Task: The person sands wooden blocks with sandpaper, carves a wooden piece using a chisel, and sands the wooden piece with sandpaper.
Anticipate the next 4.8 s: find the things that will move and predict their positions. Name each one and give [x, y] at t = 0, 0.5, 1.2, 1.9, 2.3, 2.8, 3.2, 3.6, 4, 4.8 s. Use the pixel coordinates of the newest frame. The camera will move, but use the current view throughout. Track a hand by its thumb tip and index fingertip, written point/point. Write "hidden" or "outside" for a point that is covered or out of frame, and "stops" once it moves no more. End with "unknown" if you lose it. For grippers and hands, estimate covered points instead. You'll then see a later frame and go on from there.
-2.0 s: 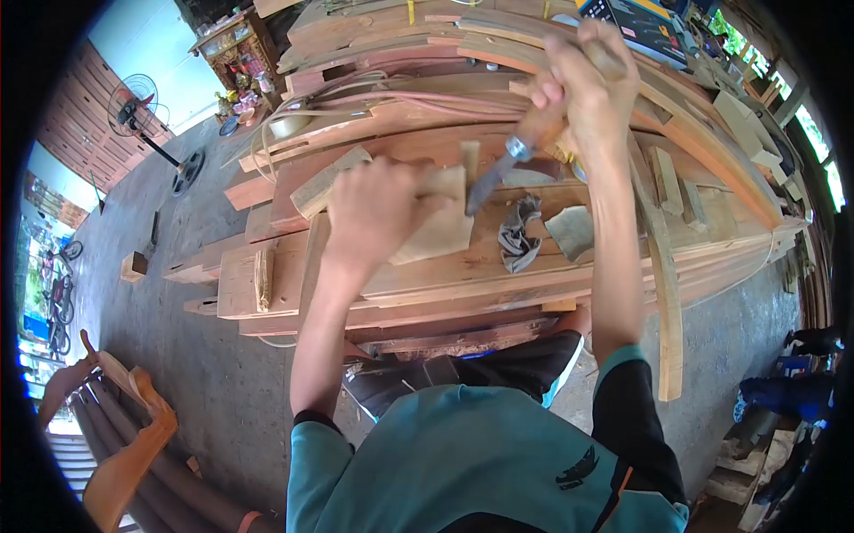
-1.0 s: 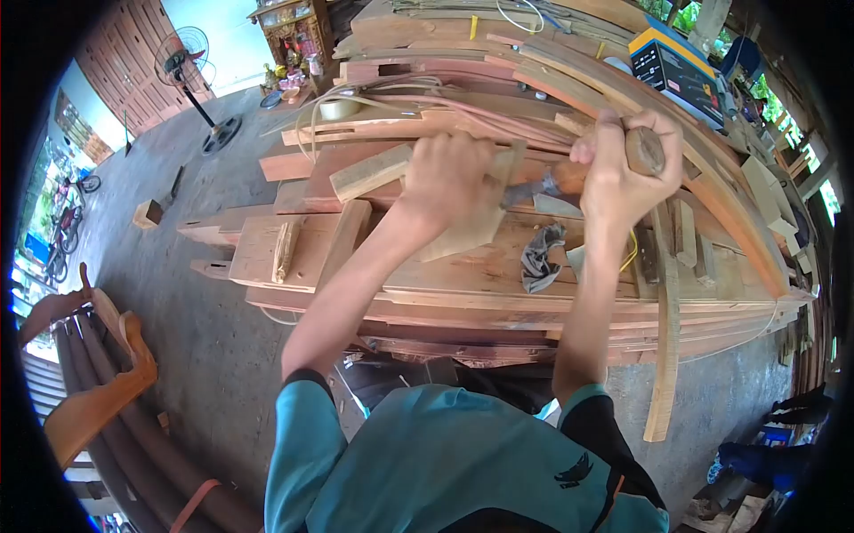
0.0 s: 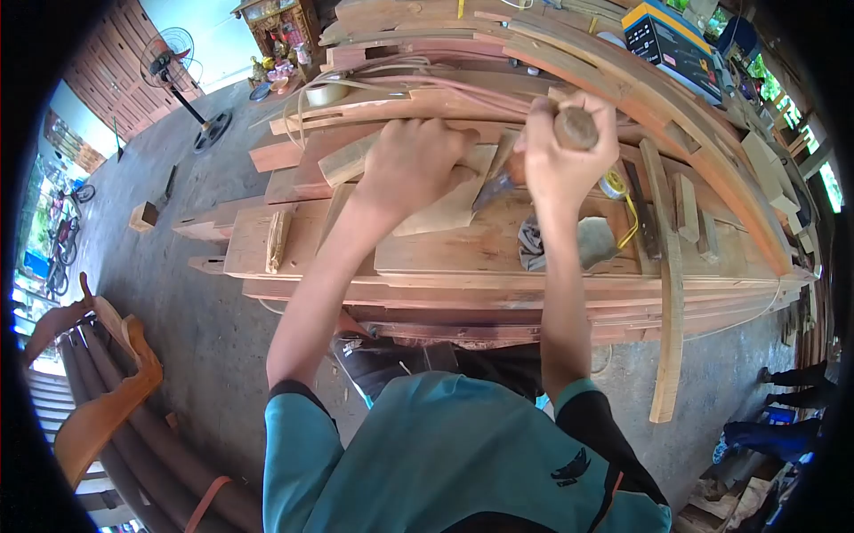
flat light wooden board: [447, 200] [430, 190] [437, 192] [430, 195] [433, 194] [431, 196] [436, 199] [434, 201] [426, 195] [424, 186]
wooden-handled chisel: [520, 165] [571, 187] [564, 209] [561, 187] [533, 175] [534, 187] [586, 203] [520, 183] [543, 191] [531, 185]
left hand: [467, 172]/[463, 146] [456, 169]/[448, 133] [459, 162]/[456, 123] [453, 155]/[442, 124] [453, 159]/[439, 133] [455, 159]/[449, 123] [460, 166]/[457, 128] [460, 169]/[447, 140] [461, 167]/[459, 124] [457, 165]/[459, 126]
right hand: [538, 110]/[559, 111] [601, 133]/[622, 141] [565, 174]/[588, 169] [575, 141]/[595, 148] [527, 131]/[542, 139] [530, 149]/[543, 158] [576, 168]/[605, 173] [512, 149]/[531, 150] [545, 162]/[569, 157] [531, 157]/[556, 150]

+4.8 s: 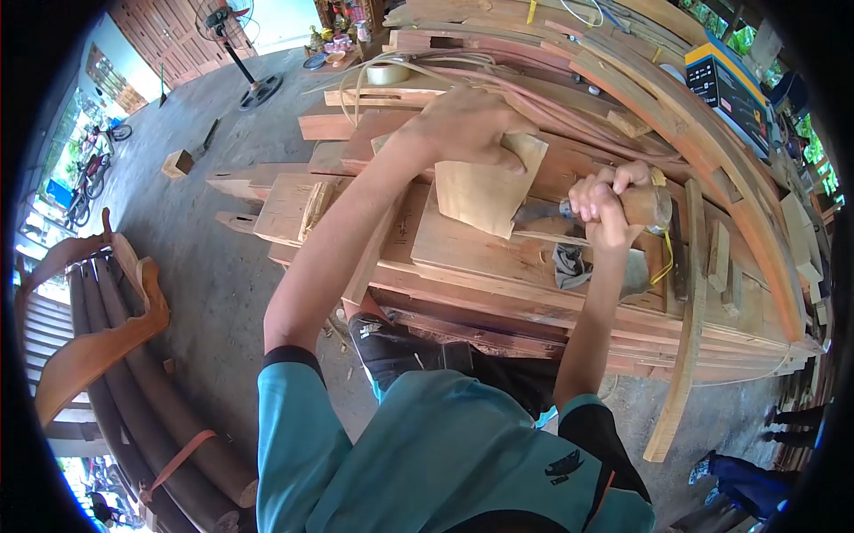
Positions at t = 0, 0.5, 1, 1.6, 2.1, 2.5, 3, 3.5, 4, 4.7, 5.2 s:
flat light wooden board: [483, 187] [481, 184] [491, 182] [510, 184] [525, 204] [526, 207] [509, 204] [505, 213] [508, 204] [469, 236] [468, 263]
wooden-handled chisel: [590, 208] [661, 243] [599, 184] [614, 179] [613, 197] [586, 196] [579, 196] [566, 197] [564, 196] [638, 258] [639, 264]
left hand: [520, 172]/[528, 134] [514, 151]/[504, 122] [526, 163]/[528, 126] [545, 160]/[548, 121] [553, 177]/[556, 143] [549, 185]/[544, 153] [536, 170]/[525, 147] [536, 180]/[526, 151] [533, 174]/[524, 143] [443, 247]/[450, 222] [446, 294]/[455, 264]
right hand: [595, 180]/[620, 179] [649, 204]/[673, 221] [609, 148]/[626, 149] [665, 136]/[657, 133] [672, 159]/[671, 140] [630, 165]/[632, 150] [623, 163]/[622, 153] [596, 168]/[602, 156] [579, 175]/[591, 163] [680, 282]/[682, 286] [570, 249]/[580, 239]

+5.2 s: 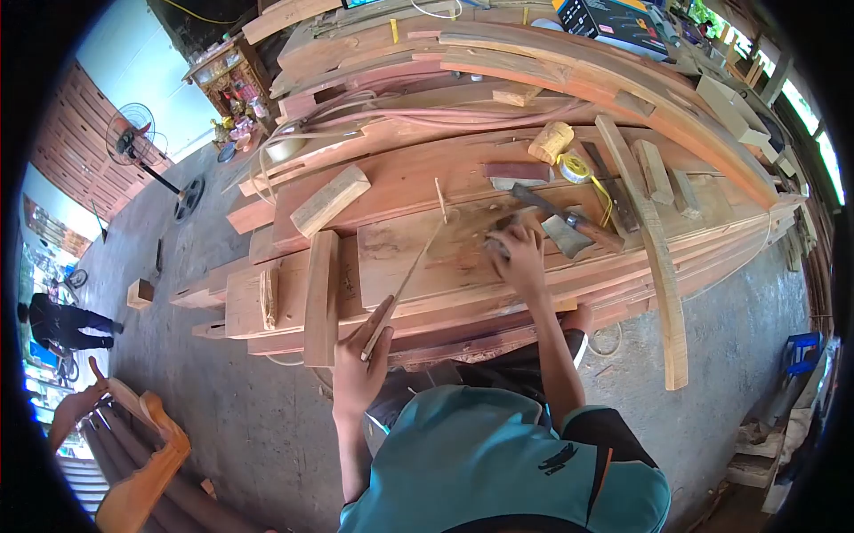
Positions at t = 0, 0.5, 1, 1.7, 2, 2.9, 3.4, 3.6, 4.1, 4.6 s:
flat light wooden board: [398, 296] [423, 271] [436, 236] [428, 265] [454, 271] [402, 287] [413, 264] [435, 238] [385, 278] [390, 278]
crumpled grey rag: [502, 240] [466, 237] [466, 218] [467, 231] [492, 236] [524, 229] [537, 237] stops
maroon sandpaper with grey backing: [518, 175] [518, 175] [518, 175] [518, 175] [518, 175] [518, 175] [478, 184] [460, 215] [404, 269] [425, 229]
left hand: [390, 330]/[387, 301] [419, 284]/[424, 260] [425, 258]/[412, 256] [415, 294]/[410, 279] [442, 300]/[435, 283] [382, 321]/[379, 300] [398, 273]/[391, 249] [425, 245]/[412, 231] [393, 281]/[386, 268] [384, 293]/[385, 281]
right hand: [499, 237]/[506, 224] [459, 217]/[443, 213] [478, 196]/[456, 213] [485, 207]/[468, 226] [505, 211]/[488, 228] [515, 216]/[524, 199] [488, 155]/[482, 150] [453, 180]/[426, 175] [397, 229]/[354, 221] [416, 222]/[400, 223]

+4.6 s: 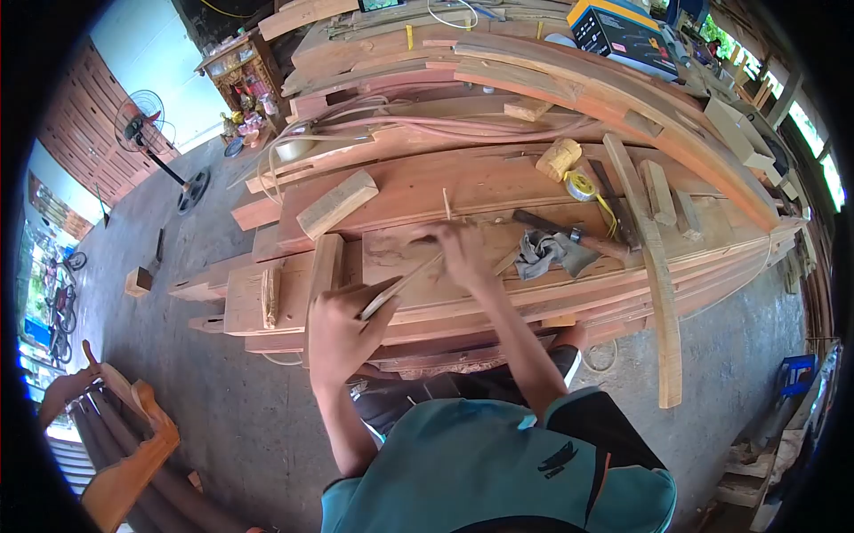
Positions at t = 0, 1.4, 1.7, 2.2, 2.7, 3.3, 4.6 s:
flat light wooden board: [398, 286] [420, 304] [420, 307] [412, 316] [421, 301] [410, 309] [406, 301]
maroon sandpaper with grey backing: [434, 240] [484, 217] [471, 234] [460, 235] [456, 217] [432, 225] [427, 224]
left hand: [391, 301]/[393, 289] [406, 341]/[393, 339] [401, 348]/[388, 338] [416, 344]/[410, 318] [423, 324]/[424, 313] [421, 327]/[421, 322] [412, 316]/[411, 308]
right hand: [425, 232]/[408, 232] [436, 256]/[439, 251] [446, 249]/[453, 256] [420, 265]/[429, 271] [422, 261]/[408, 255] [400, 298]/[392, 296] [402, 273]/[408, 276]

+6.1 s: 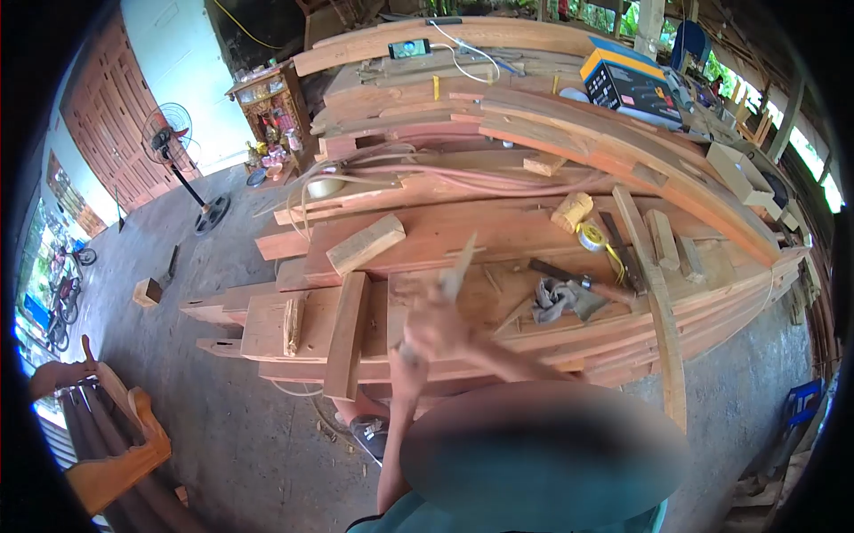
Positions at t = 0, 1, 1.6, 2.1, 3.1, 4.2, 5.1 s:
flat light wooden board: [447, 293] [446, 305] [445, 298] [451, 320] [490, 296] [453, 293] [459, 281]
maroon sandpaper with grey backing: [434, 304] [485, 256] [464, 264] [504, 256] [520, 290] [478, 221] [470, 212]
left hand: [428, 340]/[424, 333] [439, 330]/[438, 323] [439, 332]/[434, 321] [436, 351]/[432, 343] [472, 292]/[477, 277] [462, 272]/[449, 245] [441, 215]/[442, 228]
right hand: [415, 322]/[426, 321] [445, 289]/[449, 287] [434, 279]/[440, 281] [459, 270]/[462, 271] [541, 264]/[498, 263] [505, 199]/[485, 234] [450, 198]/[453, 204]

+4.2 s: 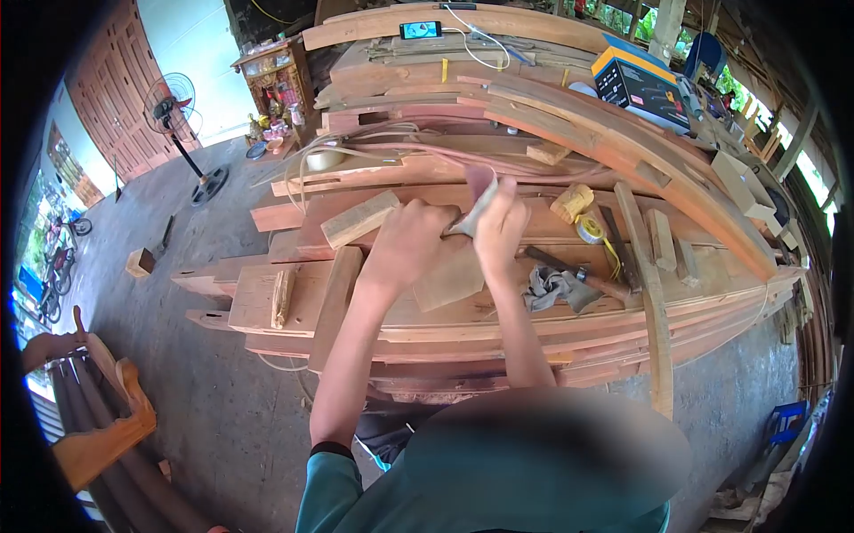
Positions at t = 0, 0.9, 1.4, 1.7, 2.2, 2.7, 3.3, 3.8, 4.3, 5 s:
flat light wooden board: [447, 270] [454, 258] [458, 249] [458, 247] [457, 248] [422, 305] [397, 317] [393, 308] [419, 292] [397, 305]
maroon sandpaper with grey backing: [478, 197] [470, 189] [487, 249] [487, 249] [487, 249] [487, 249] [478, 234] [405, 278] [413, 315] [408, 290]
left hand: [458, 249]/[446, 222] [440, 189]/[440, 203] [410, 177]/[418, 201] [407, 180]/[418, 203] [419, 285]/[418, 275] [389, 313]/[385, 310] [357, 337]/[354, 312] [366, 291]/[339, 268] [391, 293]/[354, 269] [398, 306]/[351, 275]
right hand: [507, 178]/[484, 213] [451, 174]/[453, 180] [425, 150]/[439, 171] [422, 147]/[437, 170] [540, 177]/[526, 208] [448, 261]/[471, 270] [479, 243]/[479, 222] [407, 298]/[399, 275] [398, 334]/[377, 290] [416, 312]/[406, 275]

